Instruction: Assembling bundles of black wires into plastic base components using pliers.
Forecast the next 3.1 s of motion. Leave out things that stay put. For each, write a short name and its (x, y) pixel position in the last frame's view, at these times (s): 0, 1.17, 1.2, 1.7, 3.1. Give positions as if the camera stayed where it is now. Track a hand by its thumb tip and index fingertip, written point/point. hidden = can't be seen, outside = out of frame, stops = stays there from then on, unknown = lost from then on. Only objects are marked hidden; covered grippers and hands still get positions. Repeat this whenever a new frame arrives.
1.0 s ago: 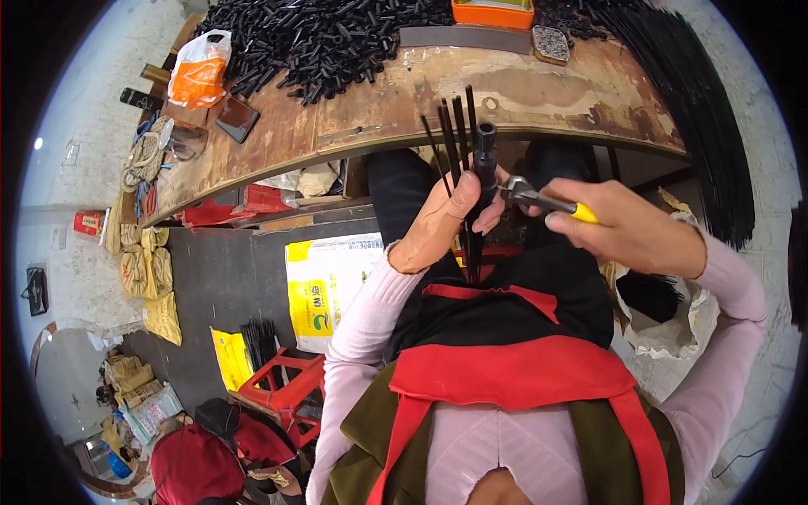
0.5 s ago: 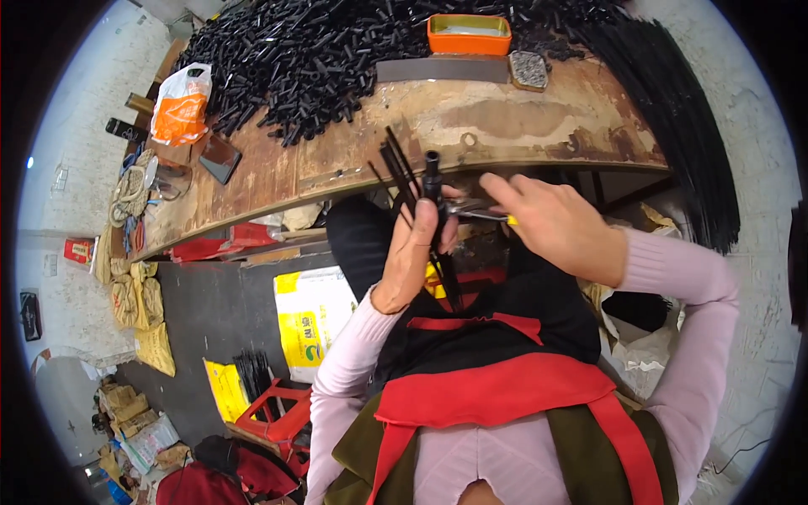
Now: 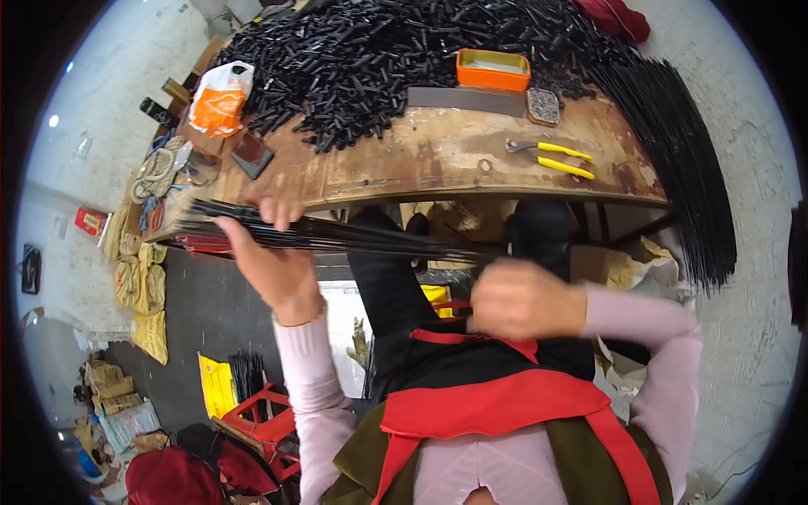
bundle of black wires with plastic base: (360, 240) (495, 277) (497, 278) (499, 278) (506, 241)
left hand: (224, 218)/(262, 187) (496, 261)/(493, 242) (499, 264)/(495, 247) (502, 272)/(493, 258) (510, 237)/(507, 229)
right hand: (487, 321)/(490, 314) (506, 270)/(512, 248) (508, 273)/(512, 251) (506, 287)/(525, 265) (566, 95)/(565, 89)

